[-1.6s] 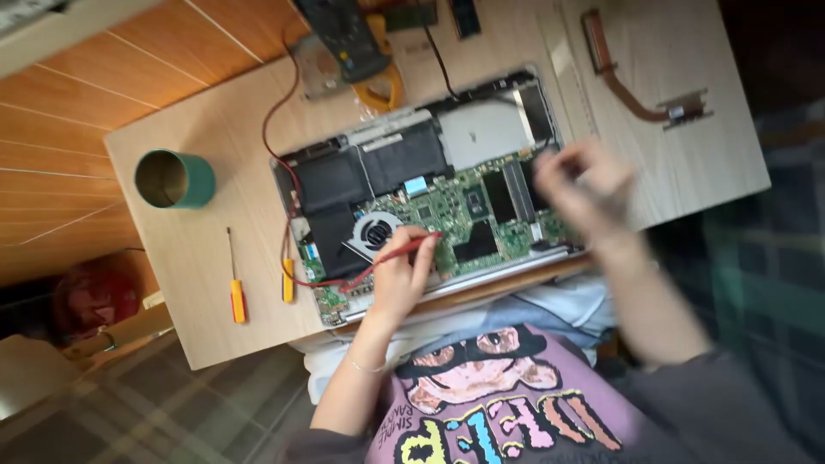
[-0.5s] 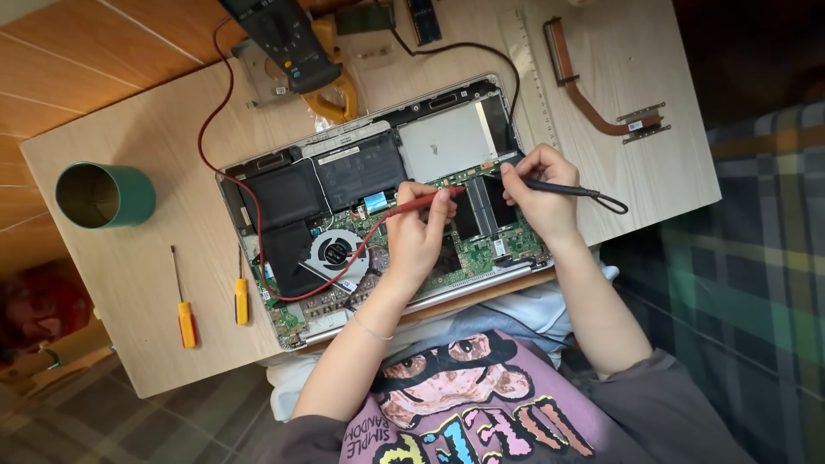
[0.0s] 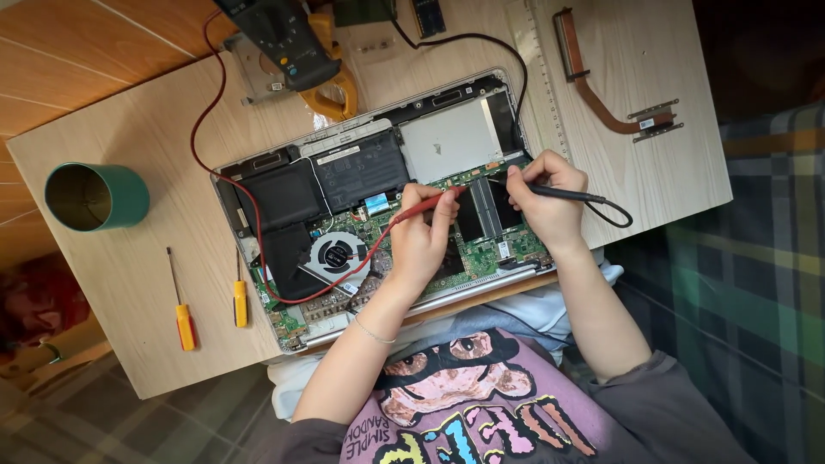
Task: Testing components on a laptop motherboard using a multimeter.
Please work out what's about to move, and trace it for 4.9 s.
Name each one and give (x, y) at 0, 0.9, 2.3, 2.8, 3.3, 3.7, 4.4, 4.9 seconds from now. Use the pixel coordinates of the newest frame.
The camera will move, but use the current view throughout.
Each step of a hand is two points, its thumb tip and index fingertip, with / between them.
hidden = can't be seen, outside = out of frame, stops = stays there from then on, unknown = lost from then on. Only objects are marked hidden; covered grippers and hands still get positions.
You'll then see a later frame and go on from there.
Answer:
black multimeter probe: (554, 192) (533, 209) (504, 192) (502, 199) (505, 204) (504, 204) (504, 205) (501, 214)
right hand: (509, 168)/(524, 185) (490, 179)/(508, 193) (471, 172)/(488, 179) (471, 175)/(488, 183) (474, 178)/(491, 187) (472, 177)/(491, 187) (473, 178)/(491, 188) (475, 183)/(490, 192)

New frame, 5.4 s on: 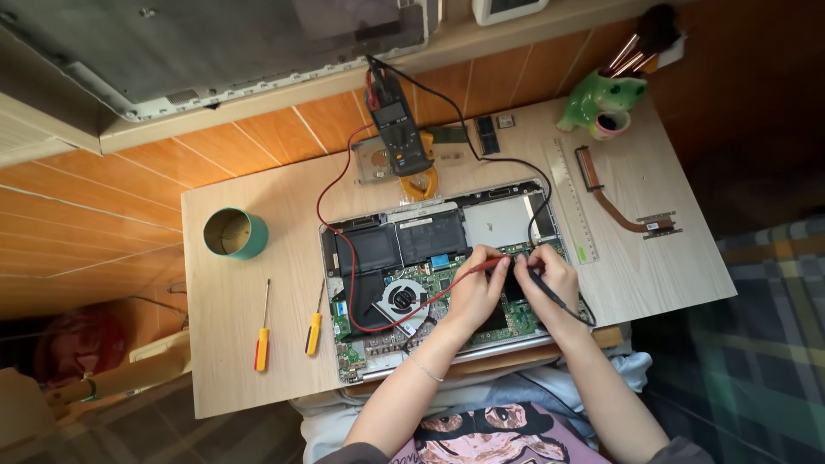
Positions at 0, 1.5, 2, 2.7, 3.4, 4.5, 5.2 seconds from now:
black multimeter probe: (543, 286) (598, 279) (594, 269) (594, 269) stops
right hand: (519, 258)/(533, 265) (560, 252)/(572, 265) (555, 248)/(566, 263) (555, 247)/(566, 263) (552, 249)/(562, 265) (557, 247)/(564, 250) (549, 247)/(557, 264)

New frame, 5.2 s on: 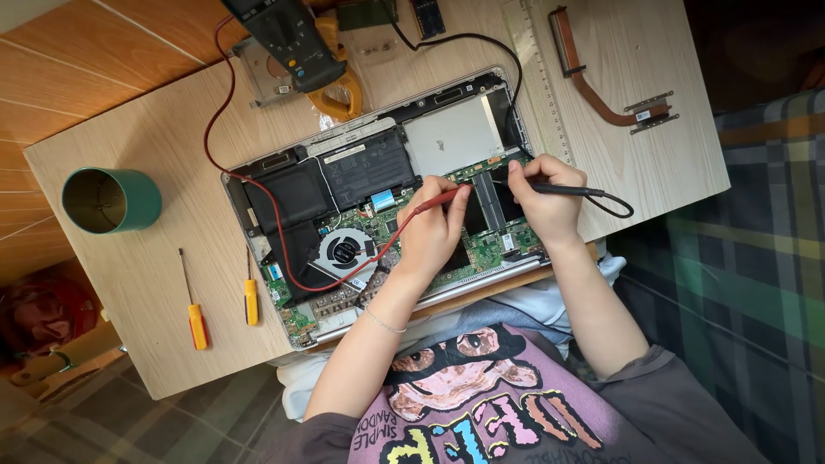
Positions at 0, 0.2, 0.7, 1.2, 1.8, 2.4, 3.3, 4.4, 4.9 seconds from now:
red multimeter probe: (441, 198) (441, 198) (442, 199) (451, 203) (440, 198) (450, 207) (451, 201) (449, 193) (438, 252)
black multimeter probe: (558, 189) (558, 189) (552, 194) (551, 196) (572, 197) (563, 197) (553, 200) (540, 190) (564, 206)
left hand: (467, 190)/(452, 193) (467, 191)/(452, 192) (467, 189)/(452, 192) (476, 190)/(459, 191) (467, 189)/(453, 190) (478, 194)/(461, 194) (477, 190)/(460, 193) (474, 186)/(457, 188) (468, 244)/(454, 246)
right hand: (511, 163)/(521, 182) (510, 164)/(519, 182) (510, 166)/(522, 182) (509, 165)/(524, 184) (525, 167)/(534, 188) (518, 167)/(526, 187) (513, 170)/(526, 188) (497, 170)/(513, 184) (514, 179)/(525, 193)

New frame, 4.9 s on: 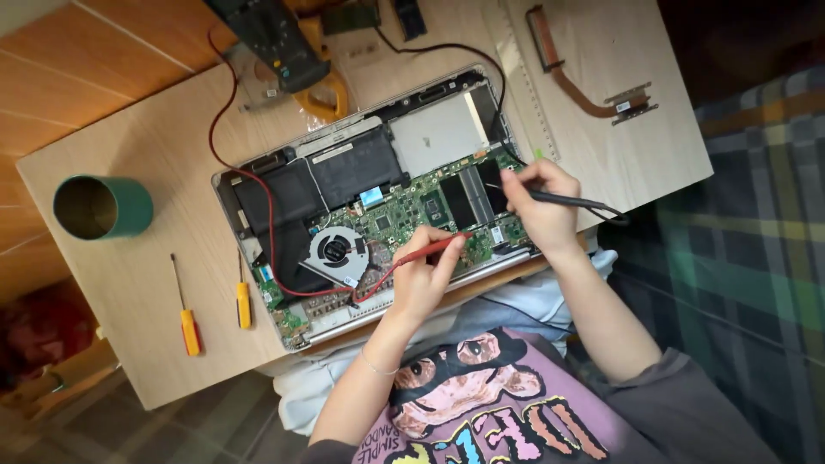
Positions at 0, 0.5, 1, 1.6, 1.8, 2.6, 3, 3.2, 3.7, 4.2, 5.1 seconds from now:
red multimeter probe: (432, 249) (440, 248) (444, 250) (448, 252) (448, 252) (451, 242) (445, 237) (438, 236) (449, 240) (447, 239) (457, 232)
black multimeter probe: (554, 198) (562, 228) (561, 229) (557, 230) (554, 230) (538, 207) (540, 208) (541, 208) (546, 217) (554, 213) (543, 210)
left hand: (461, 240)/(448, 242) (464, 237)/(450, 238) (468, 240)/(456, 238) (471, 241)/(457, 241) (472, 241)/(458, 240) (477, 231)/(460, 235) (471, 226)/(455, 231) (463, 225)/(452, 227) (474, 224)/(459, 227) (474, 223)/(457, 228) (480, 220)/(463, 225)
right hand: (504, 174)/(515, 187) (519, 200)/(533, 218) (518, 202)/(532, 219) (515, 203)/(529, 221) (513, 203)/(527, 221) (501, 199)/(520, 206) (502, 196)/(519, 207) (503, 195)/(521, 206) (506, 198)/(522, 210) (503, 188)/(512, 198) (504, 186)/(523, 205)

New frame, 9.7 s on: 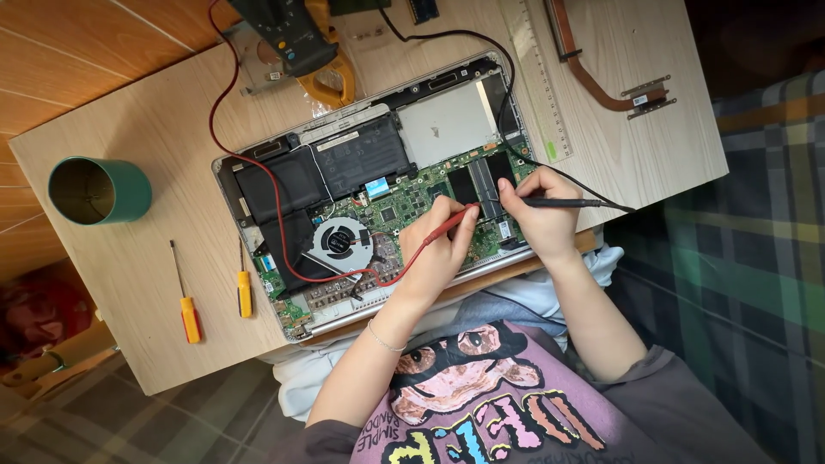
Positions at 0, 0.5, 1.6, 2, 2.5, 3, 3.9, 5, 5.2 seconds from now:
red multimeter probe: (450, 223) (450, 223) (462, 225) (461, 225) (436, 206) (435, 205) (444, 205) stops
black multimeter probe: (553, 202) (553, 202) (549, 192) (542, 190) (561, 183) (552, 183) stops
left hand: (476, 210)/(461, 215) (478, 210)/(462, 217) (485, 214)/(465, 219) (484, 216)/(466, 217) (475, 201)/(461, 201) (462, 192)/(452, 195) stops
right hand: (501, 184)/(520, 198) (502, 184)/(520, 201) (501, 176)/(519, 193) (496, 176)/(515, 192) (506, 174)/(528, 188) (500, 162)/(518, 176) stops

